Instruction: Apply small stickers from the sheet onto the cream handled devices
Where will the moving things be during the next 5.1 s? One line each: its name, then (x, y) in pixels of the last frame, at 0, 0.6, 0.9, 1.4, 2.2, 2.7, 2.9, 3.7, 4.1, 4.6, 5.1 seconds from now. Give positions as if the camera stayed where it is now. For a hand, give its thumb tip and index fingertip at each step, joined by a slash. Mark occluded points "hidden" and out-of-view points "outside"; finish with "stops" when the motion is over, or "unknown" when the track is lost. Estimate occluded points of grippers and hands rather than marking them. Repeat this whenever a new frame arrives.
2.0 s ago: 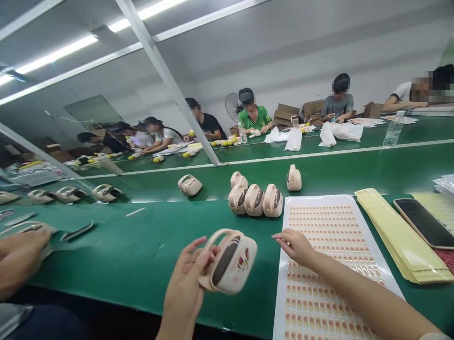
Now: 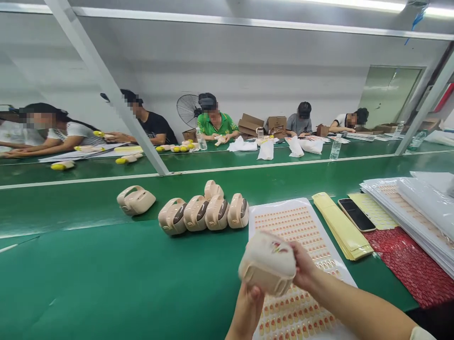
cream handled device: (267, 263) (259, 254) (259, 252) (265, 250) (266, 256) (258, 261) (256, 261) (252, 260) (250, 260) (247, 257) (238, 262)
left hand: (248, 288)/(253, 255) (239, 250)/(245, 240) (238, 249)/(249, 240) (251, 250)/(247, 238) (253, 252)/(248, 244) (237, 260)/(242, 244) (238, 267)/(240, 248) (239, 269)/(236, 247) (237, 266)/(233, 246) (228, 262)/(234, 243) (223, 258)/(240, 242)

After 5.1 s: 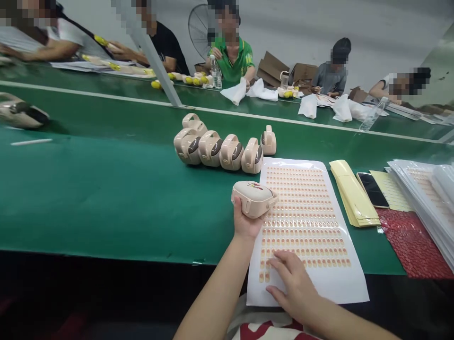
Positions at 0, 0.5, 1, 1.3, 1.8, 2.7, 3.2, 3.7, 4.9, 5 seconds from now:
cream handled device: (253, 198) (249, 211) (262, 225) (263, 224) (264, 226) (262, 228) (222, 228) hidden (268, 263) (268, 263)
left hand: (237, 193)/(253, 185) (227, 209)/(246, 195) (241, 222)/(255, 209) (241, 222)/(256, 209) (242, 223)/(257, 210) (242, 226)/(255, 212) (193, 236)/(211, 213) unknown
right hand: (273, 286)/(267, 265) (275, 260)/(278, 263) (278, 223)/(281, 227) (278, 223)/(282, 226) (280, 226)/(286, 232) (279, 223)/(287, 211) (265, 274)/(258, 278) (281, 250)/(284, 253) (273, 253)/(276, 256) (272, 253)/(275, 254)

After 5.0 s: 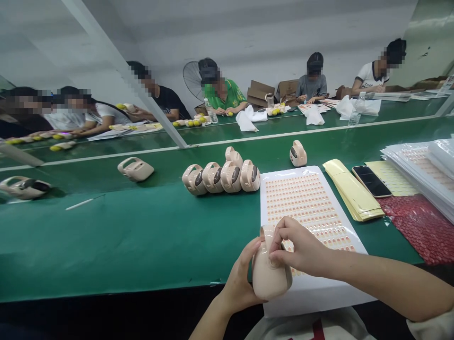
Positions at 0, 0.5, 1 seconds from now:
left hand: (272, 293)/(258, 244) (274, 279)/(254, 242) (270, 266)/(257, 246)
right hand: (272, 258)/(273, 259) (269, 265)/(265, 239) (268, 246)/(263, 242)

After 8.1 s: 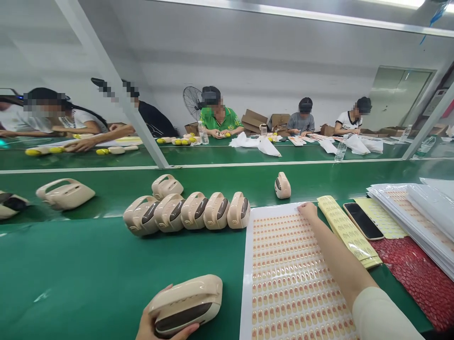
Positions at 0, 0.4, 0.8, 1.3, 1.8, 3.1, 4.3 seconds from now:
cream handled device: (282, 186) (282, 186) (282, 186) (289, 186) (258, 290) (252, 308) (235, 306)
right hand: (297, 204)/(298, 206) (299, 203)/(299, 205) (297, 196)/(297, 199) (294, 180)/(305, 169) (270, 246)/(275, 224) (264, 297)/(268, 300) (369, 249)/(368, 247)

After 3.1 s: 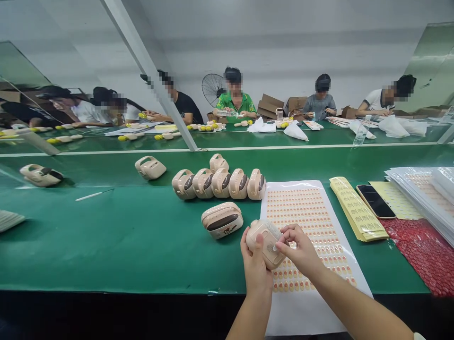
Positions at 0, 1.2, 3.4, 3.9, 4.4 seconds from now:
cream handled device: (265, 244) (253, 252) hidden hidden (278, 244)
left hand: (257, 231)/(248, 228) (232, 252)/(241, 238) unknown
right hand: (275, 243)/(278, 247) (376, 225)/(376, 224) (340, 297)/(336, 287) (336, 300)/(332, 290) (348, 257)/(347, 261)

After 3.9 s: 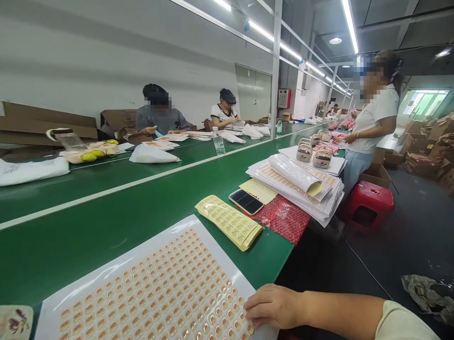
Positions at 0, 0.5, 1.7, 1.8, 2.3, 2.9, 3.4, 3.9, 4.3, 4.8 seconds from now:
right hand: (249, 338)/(244, 328) (218, 305)/(227, 300) outside/(152, 312) outside/(150, 319) (252, 317)/(240, 307) (205, 331)/(215, 334) outside outside outside outside/(162, 336)

